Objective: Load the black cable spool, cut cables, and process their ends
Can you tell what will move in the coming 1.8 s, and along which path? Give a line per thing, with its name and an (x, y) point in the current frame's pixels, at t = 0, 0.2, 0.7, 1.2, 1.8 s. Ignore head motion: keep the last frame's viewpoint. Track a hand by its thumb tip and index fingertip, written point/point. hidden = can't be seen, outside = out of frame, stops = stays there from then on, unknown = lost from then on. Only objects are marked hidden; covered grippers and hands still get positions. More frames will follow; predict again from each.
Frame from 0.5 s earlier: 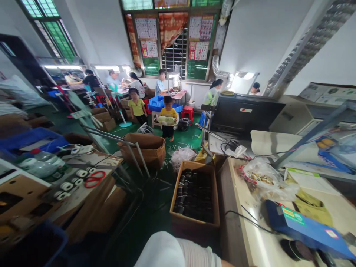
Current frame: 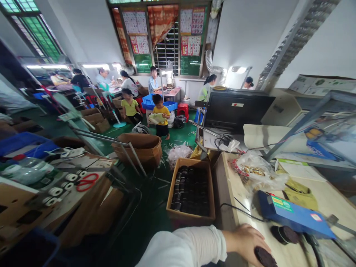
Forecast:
bundle of short black cables: (265, 257) (264, 255) (262, 244) stops
left hand: outside/(273, 266) outside/(272, 261) outside/(270, 247) outside/(270, 247) (270, 266)/(271, 247)

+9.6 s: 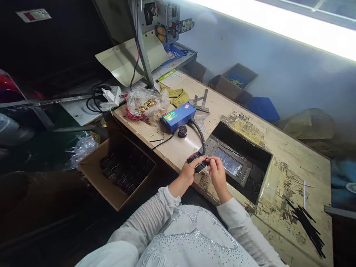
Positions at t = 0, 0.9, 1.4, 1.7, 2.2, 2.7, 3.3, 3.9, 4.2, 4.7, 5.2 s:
bundle of short black cables: (197, 162) (193, 179) (192, 165) (195, 163) (222, 157) (220, 156) (220, 155) (221, 155) (221, 155) (255, 164) (229, 165)
left hand: (204, 159)/(205, 157) (202, 177)/(204, 171) (196, 160)/(197, 156) (200, 159)/(200, 155) (189, 159)/(188, 150) (189, 159)/(188, 154) (188, 159)/(189, 155) (188, 159)/(189, 155) (188, 159)/(189, 155) (188, 158)/(189, 154) (207, 172)/(207, 155)
right hand: (211, 160)/(207, 160) (199, 170)/(191, 166) unknown

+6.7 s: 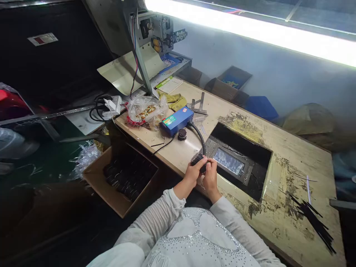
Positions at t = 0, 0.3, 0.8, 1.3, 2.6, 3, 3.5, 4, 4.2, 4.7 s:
bundle of short black cables: (199, 162) (204, 161) (231, 162) (231, 162) (237, 159) (263, 166) (261, 162) (196, 161) (187, 161) (185, 160)
left hand: (207, 159)/(205, 158) (212, 160)/(210, 158) (191, 161)/(188, 153) (189, 160)/(188, 154) (189, 160)/(188, 155) (188, 159)/(188, 154) (188, 158)/(187, 153) (203, 159)/(201, 155) (195, 165)/(191, 155) (192, 167)/(189, 157)
right hand: (208, 163)/(206, 161) (215, 161)/(212, 162) (233, 159)/(233, 159) (232, 159)/(235, 159) (238, 156)/(240, 157) (269, 158)/(270, 162) (267, 156)/(269, 161) (207, 160)/(203, 158) (207, 159)/(204, 157) (202, 165)/(202, 162)

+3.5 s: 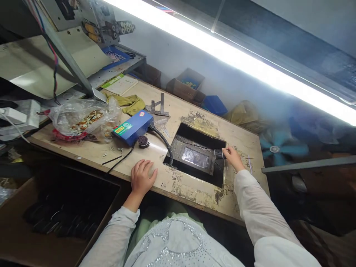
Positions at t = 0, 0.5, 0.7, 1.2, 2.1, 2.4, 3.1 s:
bundle of short black cables: (219, 154) (161, 172) (151, 174) (150, 172) (161, 186) (164, 188) (165, 193)
left hand: (154, 169)/(152, 164) (167, 169)/(166, 163) (161, 176)/(155, 165) (159, 178)/(155, 168) (175, 192)/(174, 177) (178, 195)/(174, 179) (180, 205)/(180, 182)
right hand: (222, 148)/(224, 152) (171, 168)/(168, 165) (172, 167)/(170, 164) (168, 173)/(169, 169) (164, 205)/(160, 198) (166, 207)/(161, 195) (167, 216)/(162, 202)

